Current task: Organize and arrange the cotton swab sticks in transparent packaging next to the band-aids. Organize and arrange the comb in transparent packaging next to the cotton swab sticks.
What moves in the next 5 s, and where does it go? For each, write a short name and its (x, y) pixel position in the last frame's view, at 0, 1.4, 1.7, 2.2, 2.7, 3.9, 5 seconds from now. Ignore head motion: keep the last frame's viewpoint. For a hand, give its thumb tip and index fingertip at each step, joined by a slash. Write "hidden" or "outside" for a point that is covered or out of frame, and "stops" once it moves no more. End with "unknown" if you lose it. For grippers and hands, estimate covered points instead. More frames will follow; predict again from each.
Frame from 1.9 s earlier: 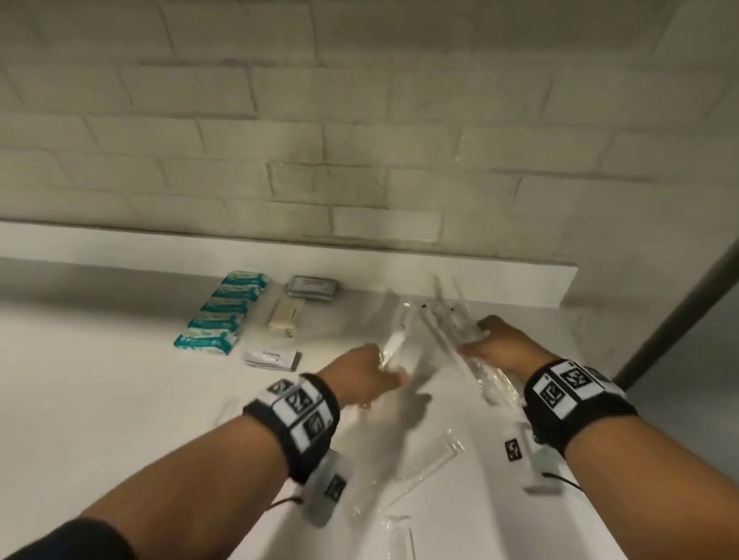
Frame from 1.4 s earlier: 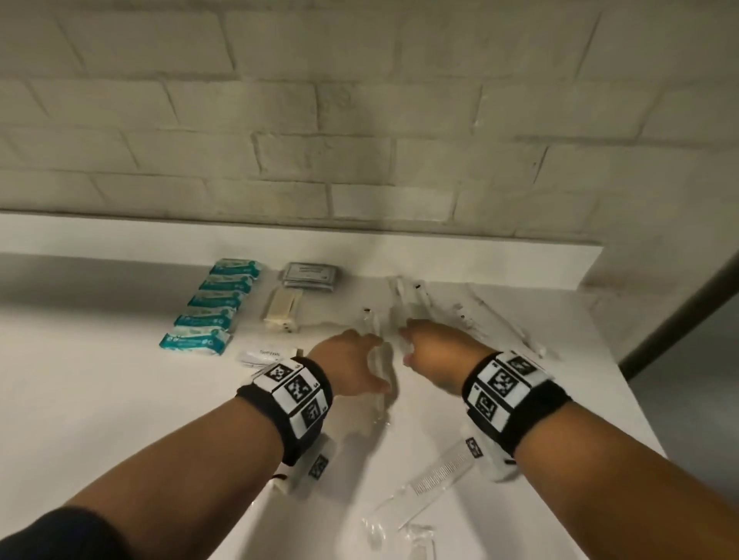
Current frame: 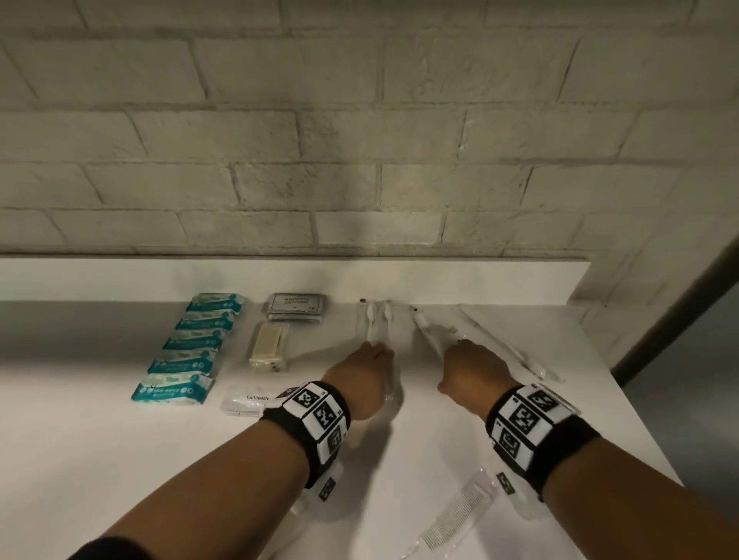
wrapped white swab stick: (430, 333) (392, 336) stops
wrapped white swab stick: (457, 337) (427, 362) (416, 331) (410, 342) stops
wrapped white swab stick: (508, 344) (508, 344) (508, 344) (487, 348) (466, 351) (425, 339) (425, 339)
white comb in clear wrapper: (455, 516) (455, 516) (455, 516) (455, 516) (455, 516) (455, 516) (444, 557)
left hand: (382, 382)/(389, 354) (411, 384)/(412, 355) (416, 372)/(416, 340) (428, 401)/(425, 348) (427, 397)/(423, 347) (422, 410)/(420, 351) (216, 517)/(214, 483)
right hand: (446, 378)/(452, 363) (439, 374)/(433, 356) (422, 359)/(423, 357) (494, 343)/(492, 337) (469, 353)/(466, 345) (462, 399)/(459, 353) outside

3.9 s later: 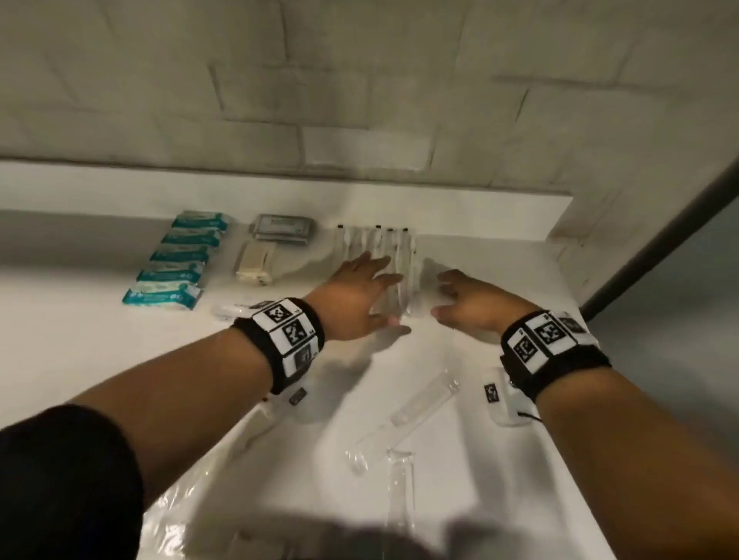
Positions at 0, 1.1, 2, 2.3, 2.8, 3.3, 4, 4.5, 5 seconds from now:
white comb in clear wrapper: hidden hidden (193, 407) (204, 398) (434, 361) (484, 339) (470, 325) (465, 284) (462, 278)
white comb in clear wrapper: hidden (201, 423) (116, 468) (154, 456) (481, 399) (601, 365) (566, 345) (524, 305) (508, 292)
white comb in clear wrapper: (191, 491) (191, 491) (178, 497) (280, 438) (386, 421) (477, 406) stops
white comb in clear wrapper: (406, 419) (408, 436) (197, 514) (282, 460) (518, 443) stops
white comb in clear wrapper: (400, 496) (400, 496) (203, 523) (283, 469) (380, 458) (470, 447) stops
left hand: (398, 322)/(400, 271) (208, 396)/(205, 371) (191, 444)/(180, 425) (200, 421)/(193, 396) (452, 386)/(438, 382) (491, 338)/(500, 332) (468, 316)/(470, 321) (475, 340)/(458, 313) (461, 318)/(451, 310)
right hand: (436, 315)/(438, 277) (410, 493)/(448, 466) outside/(214, 506) (298, 510)/(302, 467) (498, 349)/(507, 325) (565, 322)/(554, 299) (531, 363)/(518, 319) (496, 331)/(488, 281) (485, 312)/(478, 269)

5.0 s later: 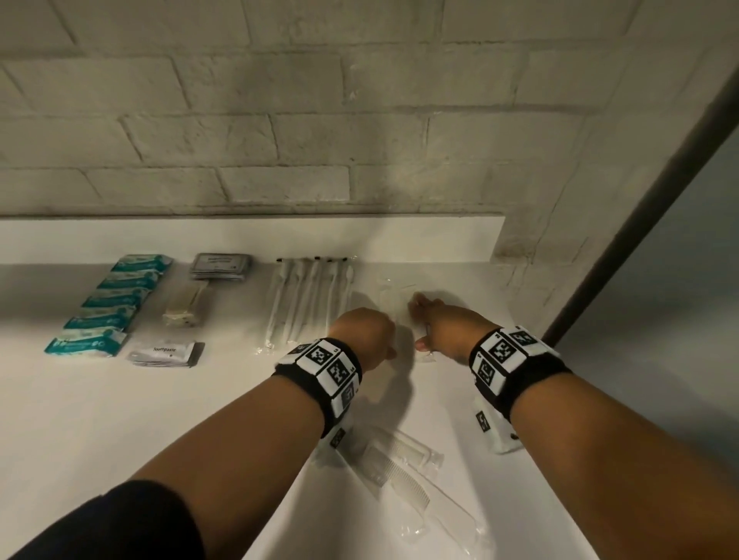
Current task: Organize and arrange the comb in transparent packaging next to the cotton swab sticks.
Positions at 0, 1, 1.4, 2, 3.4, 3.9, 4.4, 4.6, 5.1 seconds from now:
white comb in clear wrapper: (402, 446) (469, 348) (470, 357) (449, 338) (436, 298) stops
white comb in clear wrapper: (430, 499) (430, 499) (430, 499) (430, 499) (461, 318) stops
white comb in clear wrapper: (383, 491) (383, 491) (383, 491) (383, 491) (383, 491) (383, 491) (383, 491) (371, 450) (490, 339)
left hand: (388, 349)/(381, 341) (389, 346)/(386, 322) (431, 353)/(423, 323) (422, 356)/(414, 331) (447, 360)/(433, 327) (436, 349)/(438, 319) (393, 342)/(407, 326) (392, 339)/(410, 325) (407, 309)/(419, 300)
right hand: (418, 340)/(413, 295) (469, 339)/(448, 327) (470, 356)/(447, 329) (450, 346)/(443, 314) (476, 352)/(456, 322) (472, 360)/(448, 323) (355, 510)/(378, 426) (375, 447)/(380, 415) (504, 342)/(495, 335)

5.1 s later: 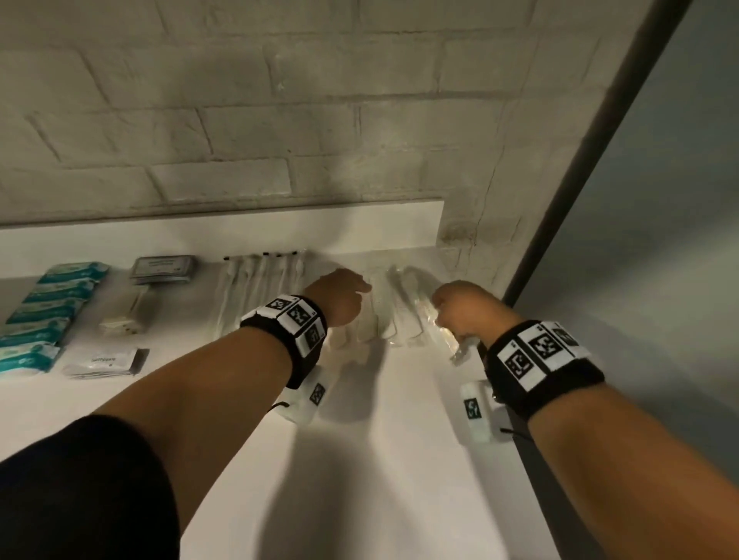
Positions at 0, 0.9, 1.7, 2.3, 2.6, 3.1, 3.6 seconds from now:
white comb in clear wrapper: (409, 307) (409, 307) (409, 307) (406, 297) (405, 296) (397, 287) (391, 283)
white comb in clear wrapper: (436, 318) (439, 301) (438, 303) (430, 288) (427, 286) (417, 283) (410, 283)
left hand: (357, 295)/(369, 286) (422, 334)/(409, 310) (419, 325)/(409, 289) (397, 323)/(390, 299) (397, 324)/(390, 298) (367, 326)/(363, 305) (330, 325)/(332, 310)
right hand: (447, 318)/(440, 313) (449, 318)/(431, 290) (447, 319)/(429, 290) (423, 329)/(412, 313) (423, 328)/(410, 308) (394, 337)/(386, 325) (363, 338)/(361, 329)

